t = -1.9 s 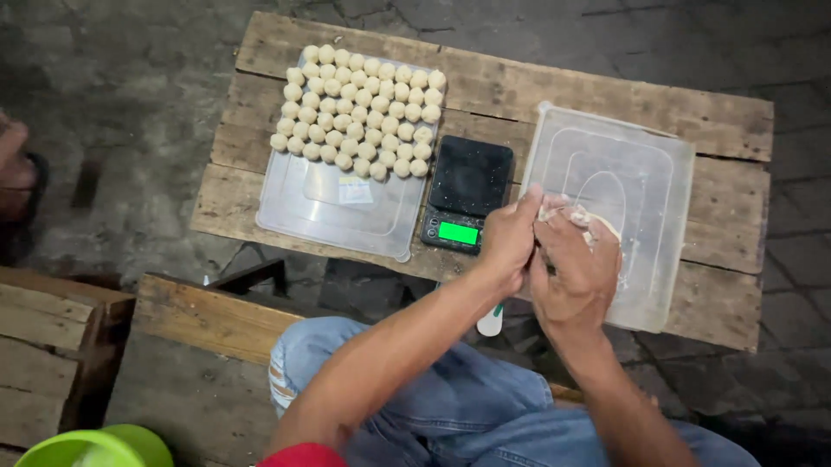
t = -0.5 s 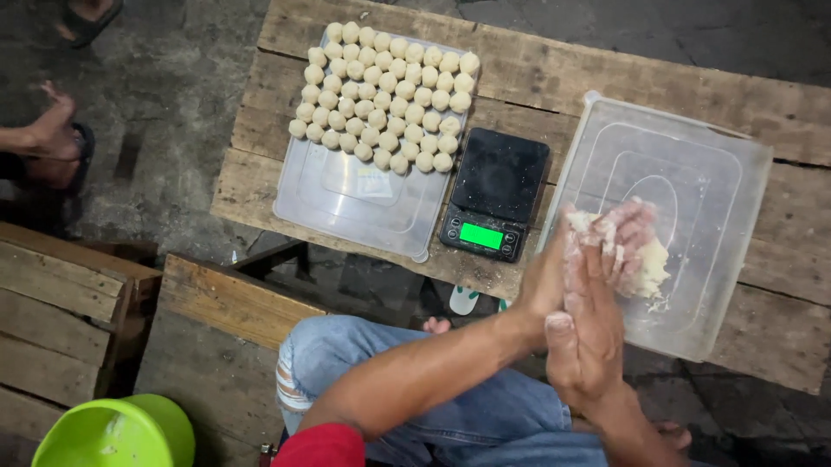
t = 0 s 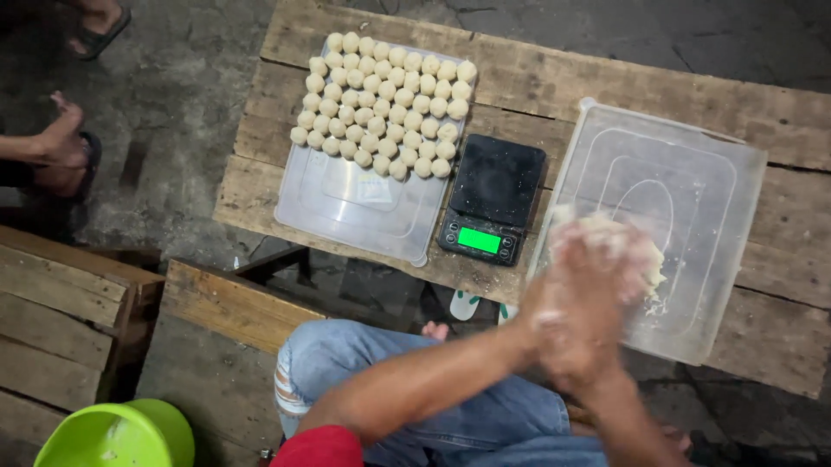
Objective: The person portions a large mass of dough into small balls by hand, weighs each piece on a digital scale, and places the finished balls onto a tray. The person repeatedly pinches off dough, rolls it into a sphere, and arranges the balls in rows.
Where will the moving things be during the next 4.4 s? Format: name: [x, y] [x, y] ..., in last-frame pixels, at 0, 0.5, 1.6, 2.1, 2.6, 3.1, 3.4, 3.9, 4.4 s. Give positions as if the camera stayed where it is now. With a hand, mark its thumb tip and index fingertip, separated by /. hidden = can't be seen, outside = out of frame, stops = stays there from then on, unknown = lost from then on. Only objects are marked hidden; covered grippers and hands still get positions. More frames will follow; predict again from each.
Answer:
small dough ball: hidden hidden hidden hidden [595, 267] [409, 167] [410, 177] stops
left hand: [566, 308]/[570, 258] [610, 273]/[634, 286] [579, 218]/[617, 227] [600, 265]/[621, 257] [596, 236]/[601, 250] [414, 182]/[416, 159] [397, 188]/[406, 167] [401, 191]/[393, 175] [535, 201]/[538, 202]
right hand: [593, 320]/[592, 252] [591, 283]/[637, 221] [534, 297]/[542, 240] [593, 265]/[623, 208] [656, 246]/[716, 211] [653, 245]/[703, 210] [653, 246]/[696, 211] [697, 245]/[731, 216] [696, 255]/[712, 265]

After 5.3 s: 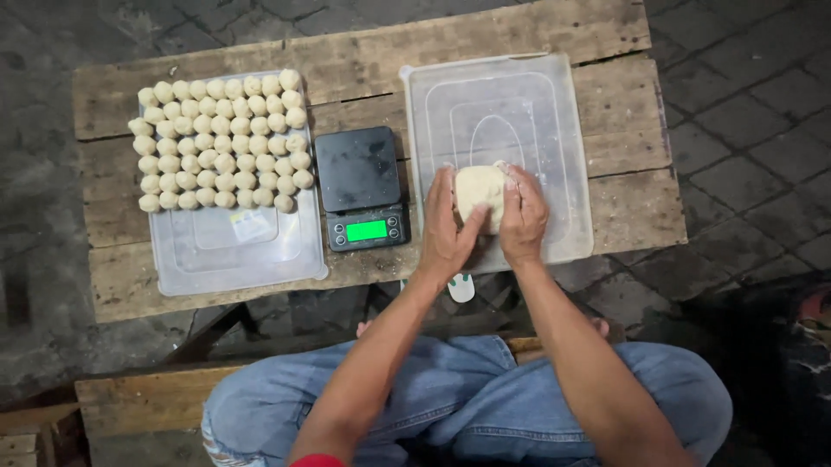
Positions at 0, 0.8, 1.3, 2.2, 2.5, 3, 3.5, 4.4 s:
large lump of dough: [482, 197] [484, 199] [478, 198] [485, 190] [487, 177] [486, 172] [501, 170] [495, 202]
left hand: [485, 209]/[454, 169] [432, 202]/[413, 158] [525, 227]/[550, 204] [535, 196]/[535, 150] [520, 191]/[517, 131] [513, 201]/[522, 147] [537, 206]/[528, 112] [527, 211]/[510, 159]
right hand: [511, 180]/[508, 166] [547, 182]/[548, 162] stops

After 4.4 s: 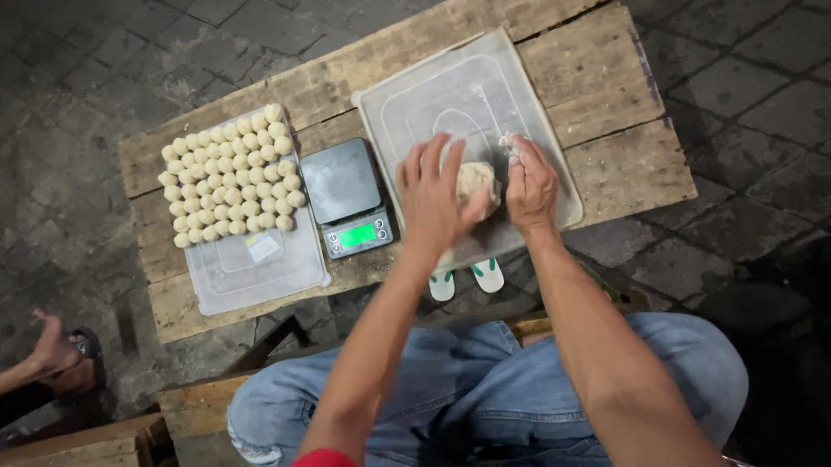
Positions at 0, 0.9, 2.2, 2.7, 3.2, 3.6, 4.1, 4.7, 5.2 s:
large lump of dough: [465, 189] [448, 208] [463, 215] [466, 218] stops
left hand: [492, 193]/[463, 146] [505, 185]/[497, 165] [483, 210]/[468, 185] [480, 198]/[452, 196] [476, 239]/[441, 182] [475, 260]/[474, 193] [470, 261]/[443, 193] [466, 270]/[433, 198] [466, 272]/[429, 193]
right hand: [516, 158]/[511, 138] [533, 162]/[522, 134] [524, 164]/[515, 137] [507, 162]/[517, 140] [509, 163]/[519, 142] stops

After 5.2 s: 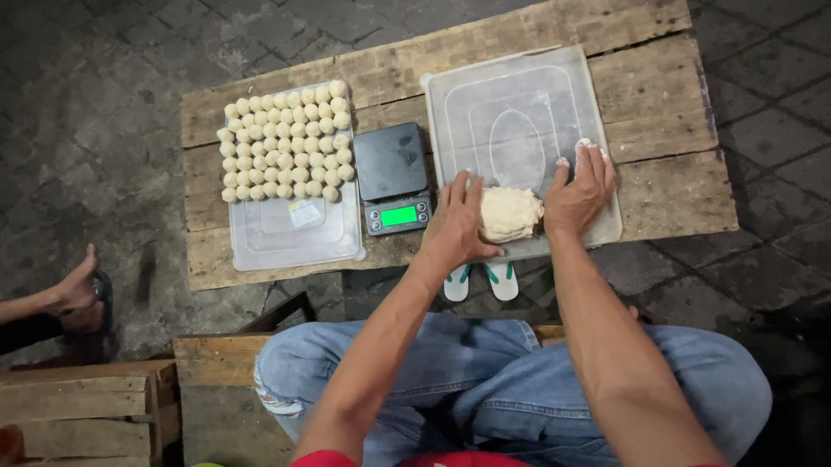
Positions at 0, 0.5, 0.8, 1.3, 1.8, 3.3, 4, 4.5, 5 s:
large lump of dough: [504, 214] [506, 215] [509, 217] [511, 217] [514, 210] [496, 184] [511, 178] [515, 177] [531, 170]
left hand: [503, 262]/[480, 181] [488, 250]/[480, 189] [497, 256]/[481, 207] [496, 259]/[496, 181] [511, 236]/[510, 193] [503, 186]/[488, 171] [506, 181]/[483, 130] [467, 202]/[467, 199] [500, 215]/[475, 187]
right hand: [563, 168]/[578, 150] [565, 178]/[574, 153] [566, 180]/[575, 155] [566, 179]/[576, 153] [566, 182]/[576, 152] [485, 230]/[552, 148] [490, 202]/[538, 154] [500, 186]/[546, 147] [526, 172]/[553, 158]

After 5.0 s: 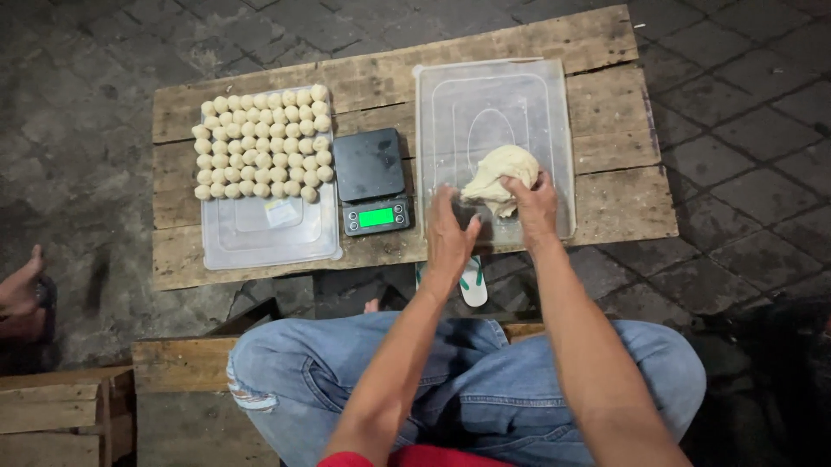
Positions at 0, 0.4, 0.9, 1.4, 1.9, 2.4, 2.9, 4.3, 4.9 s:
large lump of dough: [503, 178] [527, 174] [460, 176] [428, 213] [477, 198] [441, 210] [434, 202] [472, 193] [474, 198]
left hand: [474, 218]/[451, 191] [471, 222]/[453, 184] [411, 150]/[462, 137] [391, 175]/[429, 165] [465, 239]/[434, 168] [497, 255]/[480, 192] [399, 177]/[442, 166] [492, 295]/[443, 187] [434, 208]/[430, 169]
right hand: [498, 178]/[522, 167] [545, 165]/[530, 156] [451, 209]/[493, 141] [470, 176]/[506, 130] [491, 172]/[500, 146] [457, 198]/[466, 157] [447, 188]/[512, 124] [521, 179]/[486, 159] [518, 186]/[504, 161]

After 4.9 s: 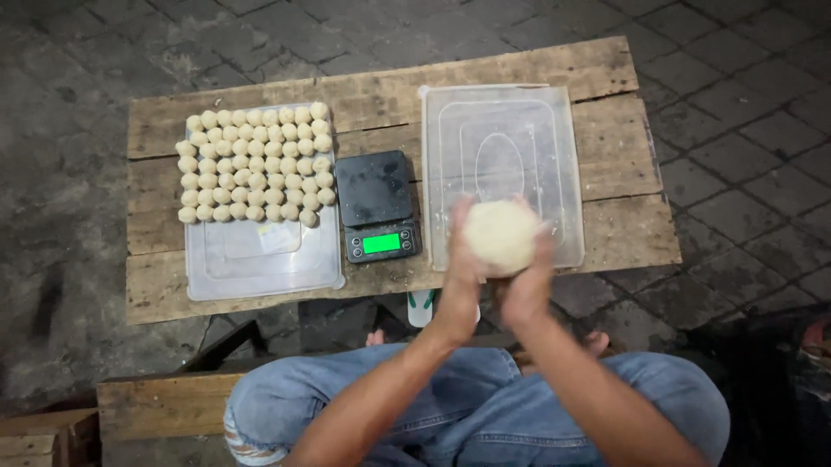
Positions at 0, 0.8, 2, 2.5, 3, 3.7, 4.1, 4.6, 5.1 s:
large lump of dough: [501, 236] [502, 213] [490, 190] [478, 152] [485, 198] [485, 192] [485, 206] [490, 196] [486, 191]
left hand: [466, 250]/[455, 205] [520, 292]/[503, 252] [494, 287]/[502, 273] [495, 290]/[505, 269] [497, 301]/[501, 271] [502, 291]/[506, 274] stops
right hand: [548, 226]/[526, 196] [476, 233]/[494, 189] [462, 195]/[481, 156] [450, 125]/[479, 95] [459, 257]/[473, 207] [449, 239]/[462, 192] [441, 215]/[454, 174] [456, 207]/[467, 167] [481, 157]/[484, 140]

